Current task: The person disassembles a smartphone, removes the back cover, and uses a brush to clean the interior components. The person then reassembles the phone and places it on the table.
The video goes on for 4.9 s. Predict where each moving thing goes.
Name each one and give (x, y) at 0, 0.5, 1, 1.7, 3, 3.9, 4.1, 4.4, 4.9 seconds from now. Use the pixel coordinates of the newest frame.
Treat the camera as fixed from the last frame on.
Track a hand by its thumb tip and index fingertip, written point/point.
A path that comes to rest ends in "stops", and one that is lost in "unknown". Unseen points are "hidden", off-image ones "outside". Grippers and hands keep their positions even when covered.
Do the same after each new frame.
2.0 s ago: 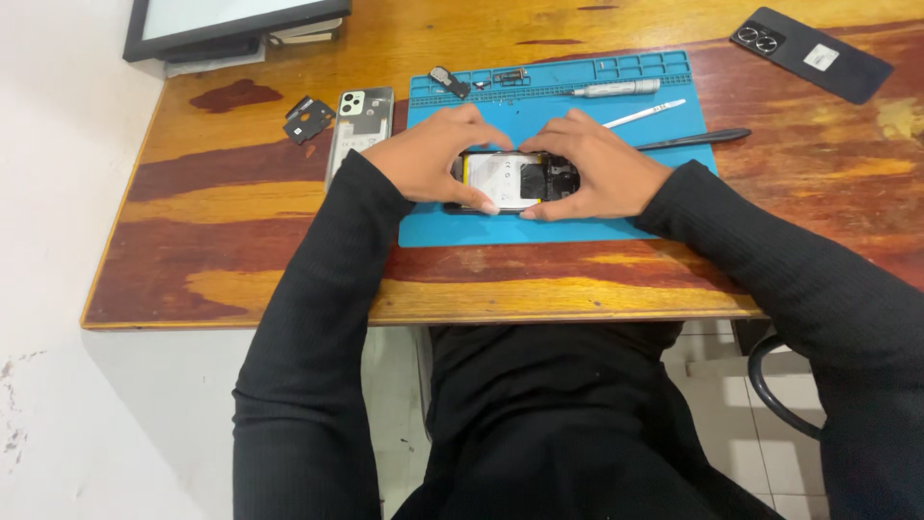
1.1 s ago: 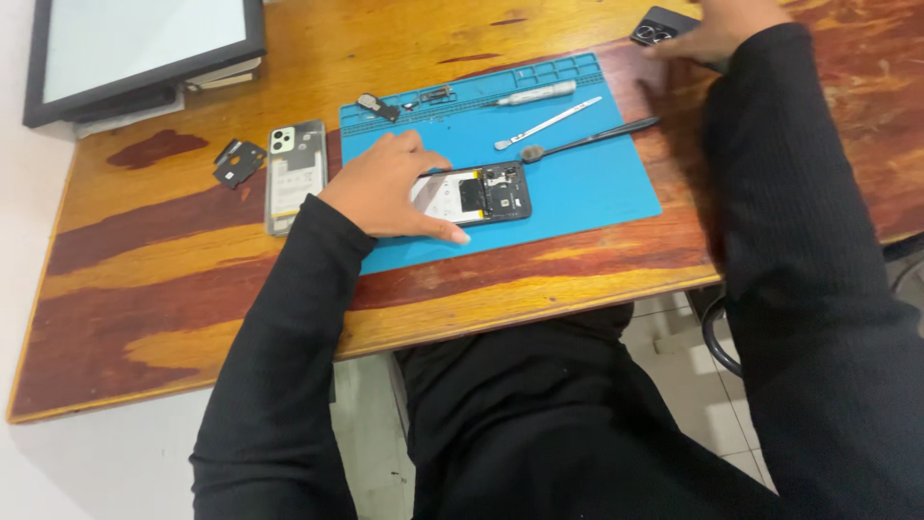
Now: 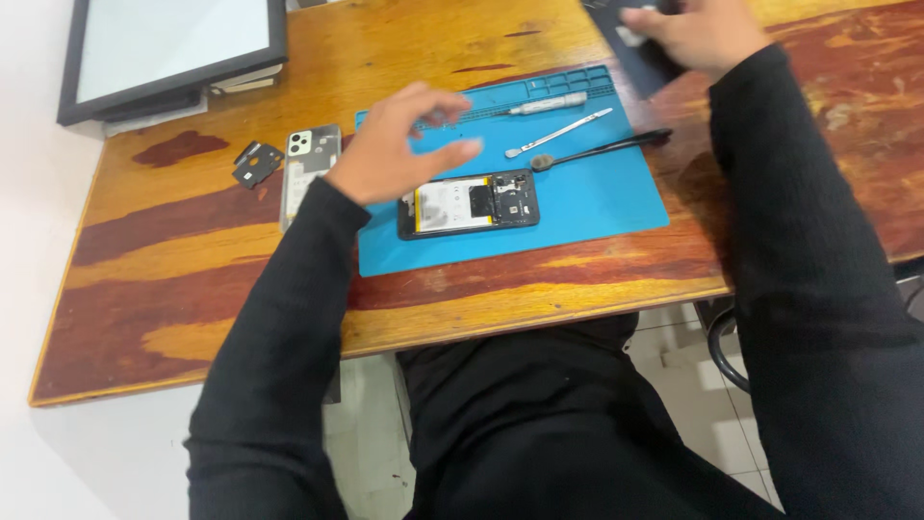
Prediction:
dark phone back cover with white sticker: (635, 36) (378, 119) (398, 137) (436, 149) (462, 197) (464, 204) (468, 205) (468, 189) (472, 195)
black cleaning brush: (602, 149) (602, 149) (577, 103) (512, 107) (553, 102) (530, 116) (529, 125) (540, 135) (542, 139)
left hand: (468, 160)/(458, 113) (364, 46)/(420, 32) (341, 53)/(430, 40) (367, 71)/(462, 69) (414, 101)/(512, 155) (458, 118)/(514, 159) (464, 125)/(507, 156) (472, 129)/(482, 159) (414, 109)/(503, 127)
right hand: (625, 25)/(637, 10) (537, 143)/(537, 109) (576, 128)/(575, 120) (503, 115)/(521, 119) (543, 111)/(573, 95) (518, 97)/(556, 113) (513, 104)/(552, 121) (485, 157)/(517, 142) (477, 152)/(497, 146)

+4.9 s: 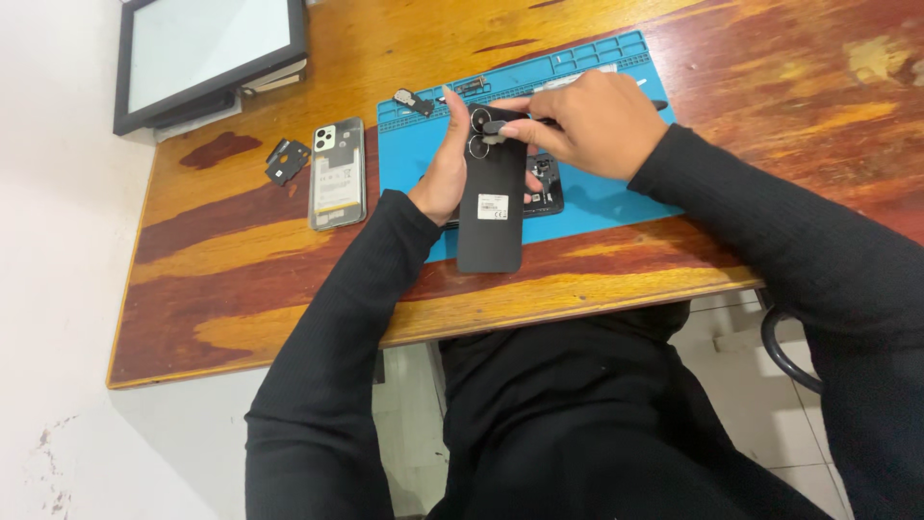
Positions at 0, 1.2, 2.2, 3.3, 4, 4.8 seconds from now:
dark phone back cover with white sticker: (494, 189) (482, 194) (492, 195) (491, 196) (491, 196) (478, 165)
black cleaning brush: (575, 118) (554, 141) (581, 97) (553, 156) (564, 174) (549, 150)
left hand: (443, 92)/(538, 102) (426, 86)/(540, 112) (436, 93)/(540, 132) (434, 97)/(543, 113) (441, 108)/(460, 95) (390, 79)/(514, 71)
right hand: (511, 131)/(533, 122) (493, 176)/(531, 153) (515, 121)/(557, 111) (488, 201)/(532, 176) (497, 230)/(551, 198) (521, 177)/(525, 165)

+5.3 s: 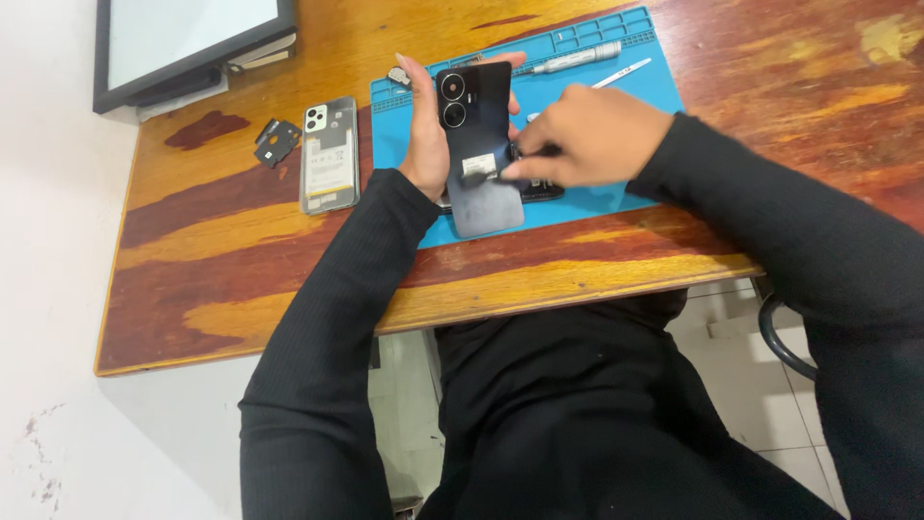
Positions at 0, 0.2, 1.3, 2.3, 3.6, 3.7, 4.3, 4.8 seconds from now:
black cleaning brush: (546, 156) (542, 165) (536, 169) (540, 171) (546, 166) (553, 175) stops
left hand: (397, 59)/(517, 55) (398, 59)/(517, 56) (387, 60)/(516, 72) (400, 63)/(521, 75) (410, 63)/(523, 80) stops
right hand: (514, 184)/(547, 171) (515, 185)/(549, 172) (511, 194)/(543, 174) (516, 204)/(556, 182) (524, 172)/(545, 168) (533, 174)/(553, 168) stops

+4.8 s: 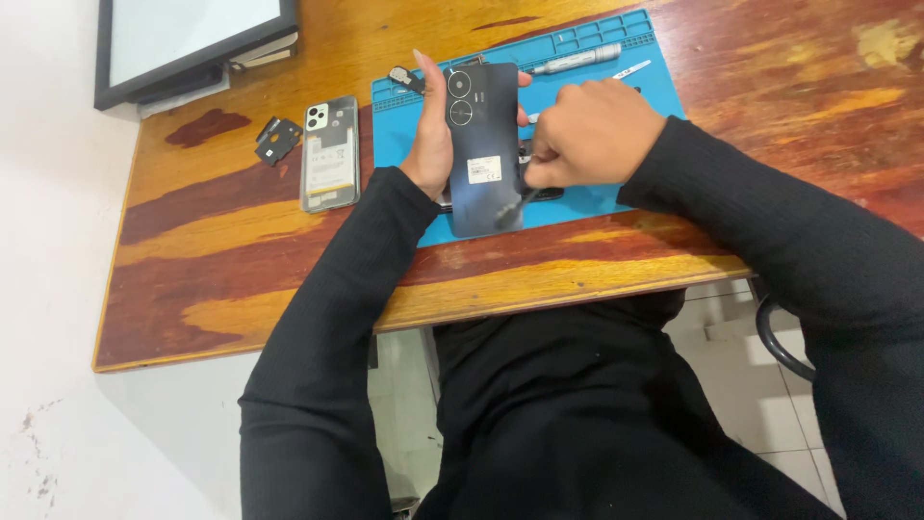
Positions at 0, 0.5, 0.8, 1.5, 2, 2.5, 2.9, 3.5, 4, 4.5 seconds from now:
dark phone back cover with white sticker: (484, 150) (486, 151) (487, 152) (484, 152) (485, 153) (489, 161) (489, 164) (490, 170) (492, 168) (497, 163)
black cleaning brush: (557, 168) (562, 150) (574, 143) (572, 163) (575, 126) (570, 133) (580, 116) (581, 106) (594, 90) (597, 64)
left hand: (415, 57)/(523, 80) (421, 61)/(526, 83) (422, 59)/(529, 84) (419, 62)/(525, 85) (421, 63)/(527, 86) (451, 63)/(532, 101) (457, 68)/(536, 106) (457, 72)/(533, 105) (450, 75)/(538, 92) (473, 78)/(532, 68)
right hand: (533, 172)/(555, 167) (546, 157)/(564, 153) (551, 149)/(571, 145) (549, 169)/(572, 164) (554, 138)/(571, 131) (551, 136)/(571, 129) (557, 114)/(587, 109) (566, 94)/(599, 86) (577, 72)/(612, 74) (584, 44)/(620, 59)

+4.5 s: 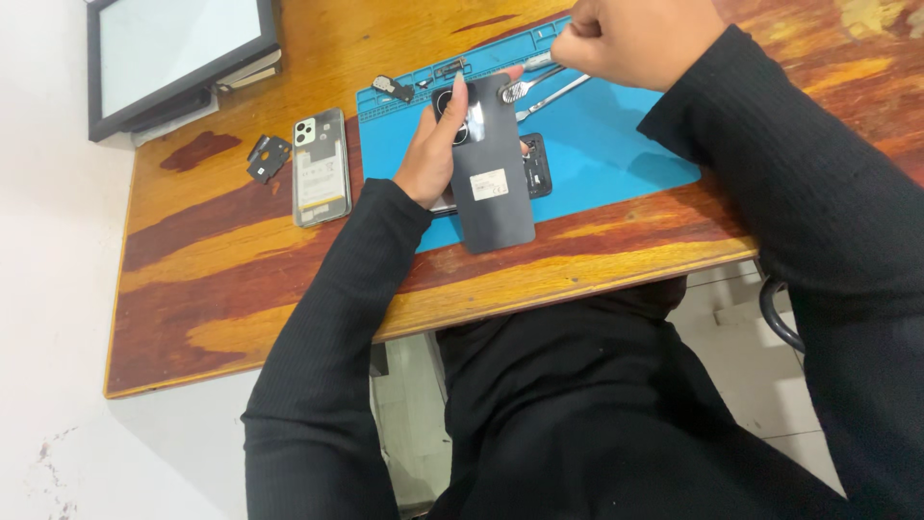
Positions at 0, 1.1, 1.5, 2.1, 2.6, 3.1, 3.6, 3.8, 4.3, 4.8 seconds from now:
black cleaning brush: (579, 58) (563, 65) (567, 90) (548, 104) (540, 126) (549, 116) (542, 123) (535, 160) (545, 147) (526, 170)
left hand: (453, 83)/(513, 67) (415, 86)/(522, 97) (417, 86)/(519, 103) (425, 84)/(517, 109) (421, 81)/(514, 103) (415, 78)/(503, 113) (424, 74)/(504, 111) (428, 71)/(505, 109) (419, 65)/(502, 105) (397, 70)/(498, 99)
right hand: (564, 39)/(602, 51) (548, 50)/(579, 63) (544, 71)/(571, 77) (530, 97)/(553, 96) (523, 108)/(549, 107) (527, 113)/(553, 113) (515, 129)/(539, 132) (512, 150)/(540, 148) (516, 155)/(543, 148) (501, 180)/(529, 171)

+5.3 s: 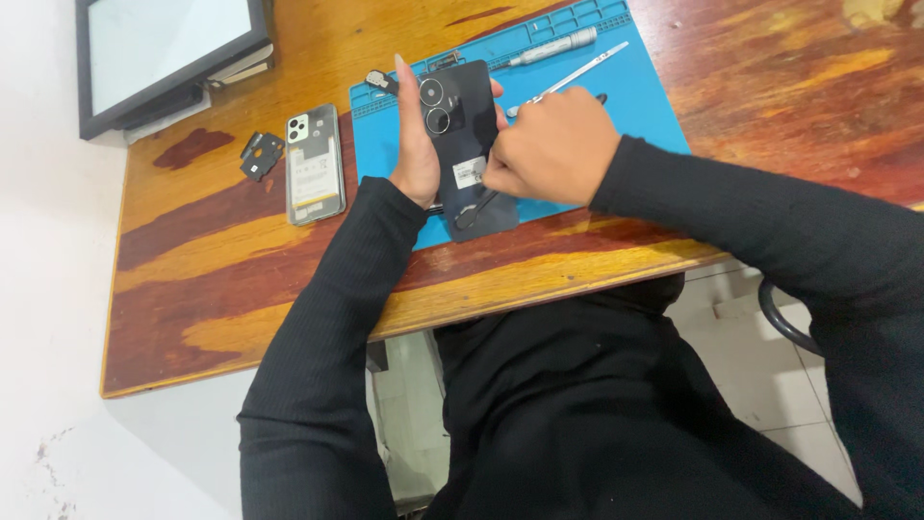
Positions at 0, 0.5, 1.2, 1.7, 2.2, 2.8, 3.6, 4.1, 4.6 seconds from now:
dark phone back cover with white sticker: (468, 150) (466, 152) (472, 151) (475, 150) (479, 151) (479, 158) (480, 167) stops
black cleaning brush: (525, 163) (521, 175) (527, 147) (513, 151) (536, 130) (529, 120) (542, 82) (542, 83) (558, 55)
left hand: (392, 65)/(494, 93) (395, 66)/(495, 94) (389, 76)/(499, 91) (395, 74)/(504, 86) (399, 74)/(512, 90) (394, 78)/(510, 81) (400, 85)/(516, 83) (400, 86)/(513, 79) (388, 78)/(528, 73)
right hand: (497, 173)/(520, 174) (492, 173)/(521, 171) (499, 145)/(516, 141) (493, 147)/(509, 147) (513, 125)/(530, 123) (507, 100)/(529, 110) (520, 64)/(544, 79) (517, 65)/(549, 84) (532, 18)/(572, 55)

